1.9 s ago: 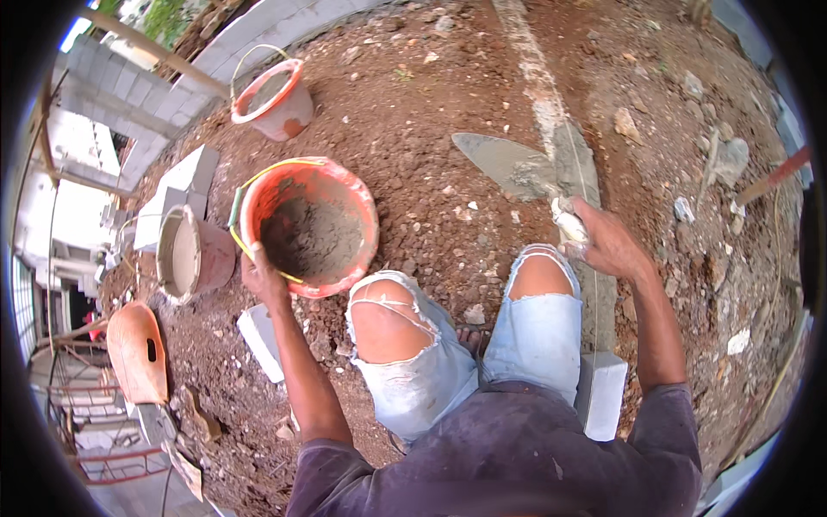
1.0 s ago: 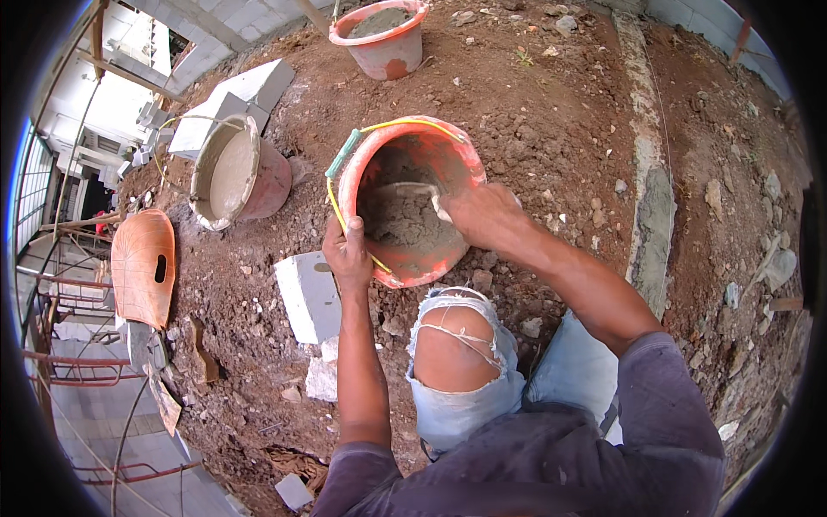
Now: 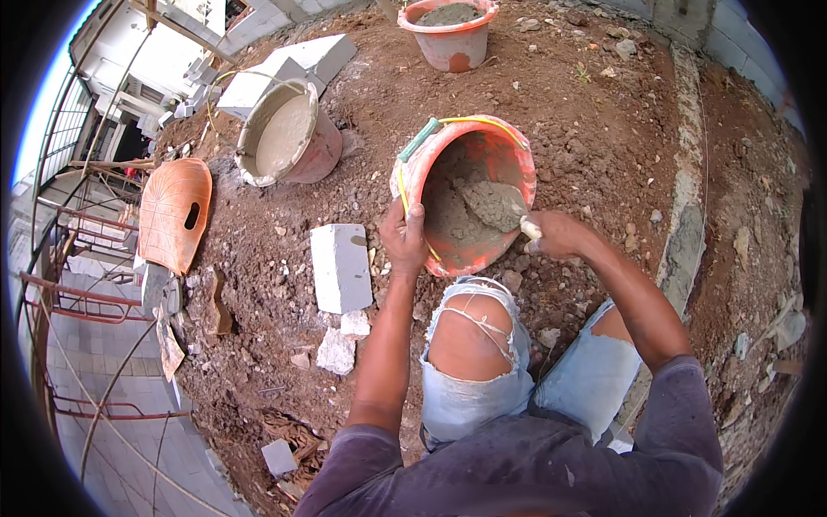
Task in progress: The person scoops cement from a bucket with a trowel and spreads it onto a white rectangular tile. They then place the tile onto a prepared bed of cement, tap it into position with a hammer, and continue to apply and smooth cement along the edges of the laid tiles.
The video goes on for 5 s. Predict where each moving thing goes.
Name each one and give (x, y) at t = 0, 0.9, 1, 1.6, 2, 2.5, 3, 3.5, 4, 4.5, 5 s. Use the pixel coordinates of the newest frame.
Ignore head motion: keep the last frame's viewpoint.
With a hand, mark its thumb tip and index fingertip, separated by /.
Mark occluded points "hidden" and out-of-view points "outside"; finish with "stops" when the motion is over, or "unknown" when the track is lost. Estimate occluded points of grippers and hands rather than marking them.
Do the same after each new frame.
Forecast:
orange bucket with yellow handle and green grip: (464, 195) (450, 163) (437, 160) (436, 157) (445, 162) (469, 183) (472, 190) (453, 199) (447, 195) (462, 190) (464, 199)
steel trowel with pale handle: (499, 208) (656, 257) (697, 273) (692, 301) (669, 358) (545, 202) (485, 166) (478, 167) (436, 195) (449, 191) (476, 232)
left hand: (415, 204)/(414, 193) (375, 150)/(379, 148) (365, 149)/(369, 148) (363, 142)/(367, 142) (372, 144)/(379, 145) (424, 185)/(418, 175) (424, 206)/(421, 194) (393, 211)/(401, 213) (377, 198)/(388, 203) (393, 187)/(399, 197) (416, 217)/(419, 207)
right hand: (527, 250)/(525, 235) (642, 315)/(641, 306) (669, 335)/(675, 323) (686, 316)/(681, 320) (671, 376)/(664, 385) (590, 243)/(587, 226) (510, 207)/(508, 196) (500, 206)/(500, 197) (472, 223)/(472, 215) (490, 221)/(487, 207) (493, 268)/(493, 255)

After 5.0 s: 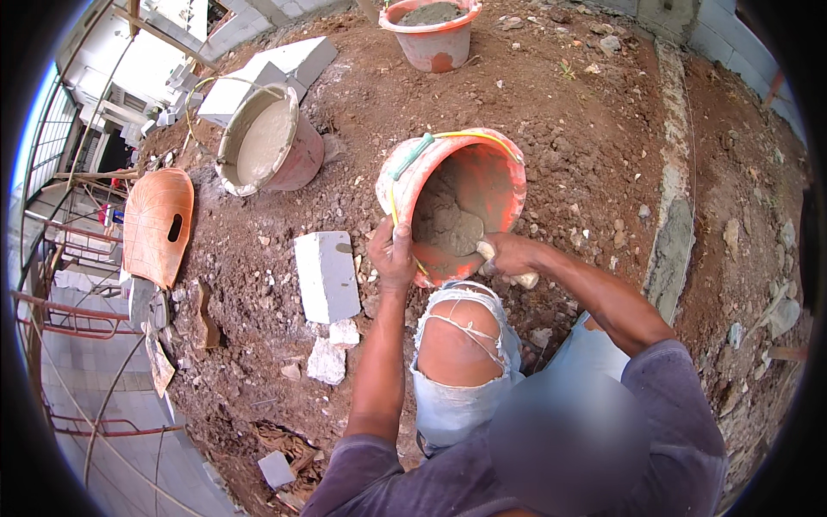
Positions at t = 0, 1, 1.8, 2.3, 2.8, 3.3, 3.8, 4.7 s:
orange bucket with yellow handle and green grip: (452, 204) (444, 201) (450, 179) (433, 177) (422, 169) (448, 167) (459, 194) (447, 210)
steel trowel with pale handle: (465, 237) (481, 213) (447, 219) (545, 206) (727, 205) (667, 181) (458, 206) (462, 216)
left hand: (403, 224)/(406, 214) (413, 213)/(409, 199) (413, 182)/(417, 180) (357, 166)/(370, 180) (340, 156)/(352, 175) (375, 151)/(385, 167) (414, 205)/(409, 197) (395, 234)/(400, 230)
right hand: (484, 272)/(483, 259) (514, 227)/(519, 219) (470, 254)/(470, 241) (565, 264)/(569, 255) (711, 241)/(717, 238) (650, 227)/(655, 215) (479, 240)/(484, 228) (500, 247)/(492, 237)

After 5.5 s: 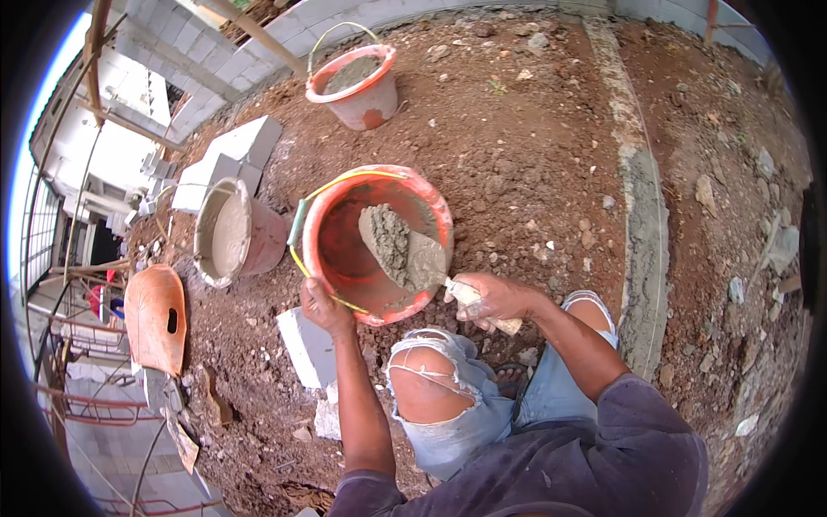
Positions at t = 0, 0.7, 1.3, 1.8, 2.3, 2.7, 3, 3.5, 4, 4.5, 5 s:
orange bucket with yellow handle and green grip: (377, 244) (356, 244) (343, 244) (358, 245) (351, 241) (360, 237) (364, 240) (359, 233) (336, 271) (241, 406) (237, 406)
steel trowel with pale handle: (419, 262) (675, 177) (656, 181) (659, 216) (655, 251) (666, 290) (689, 293) (740, 273) (728, 221) (520, 134) (344, 211)
left hand: (308, 281)/(327, 291) (279, 270)/(292, 266) (269, 268)/(274, 260) (288, 271)/(299, 272) (286, 261)/(295, 258) (288, 259)/(299, 257) (288, 257)/(305, 260) (283, 258)/(297, 257) (301, 311)/(302, 308) (269, 448)/(282, 434) (276, 444)/(286, 437)
right hand: (459, 320)/(450, 305) (665, 218)/(671, 217) (656, 202)/(653, 200) (674, 229)/(669, 231) (671, 260)/(669, 265) (673, 308)/(669, 305) (695, 315)/(698, 305) (689, 296)/(698, 286) (702, 267)/(721, 255) (519, 235)/(524, 208) (375, 283)/(377, 254)

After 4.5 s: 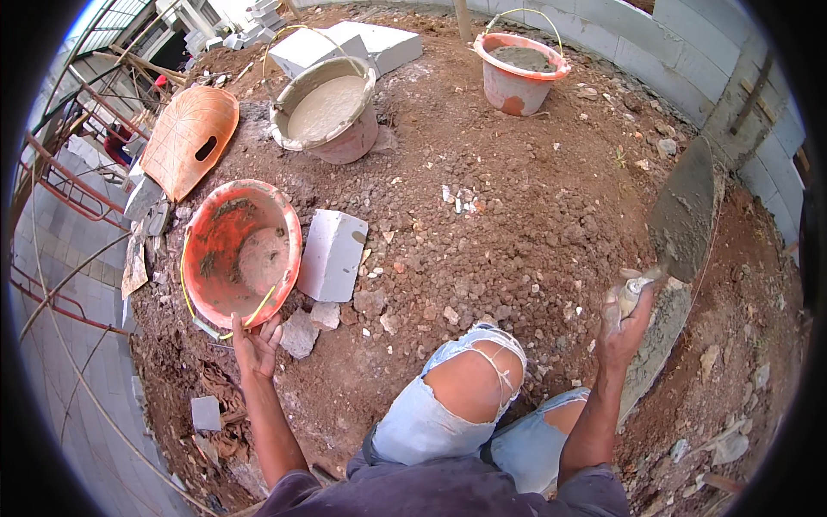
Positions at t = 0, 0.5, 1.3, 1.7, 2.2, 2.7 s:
orange bucket with yellow handle and green grip: (242, 255) (238, 252) (254, 248) (258, 241) stops
steel trowel with pale handle: (675, 230) (508, 163) (405, 204) (463, 214) (341, 103) (368, 81)
left hand: (232, 311)/(252, 305) (241, 311)/(256, 310) (254, 303)/(268, 303) (337, 334)/(327, 322) (458, 376)/(428, 328) (479, 365)/(462, 314)
right hand: (613, 294)/(627, 278) (474, 240)/(494, 217) (424, 278)/(421, 250) (484, 278)/(488, 244) (368, 86)/(366, 82) (507, 195)/(507, 158)

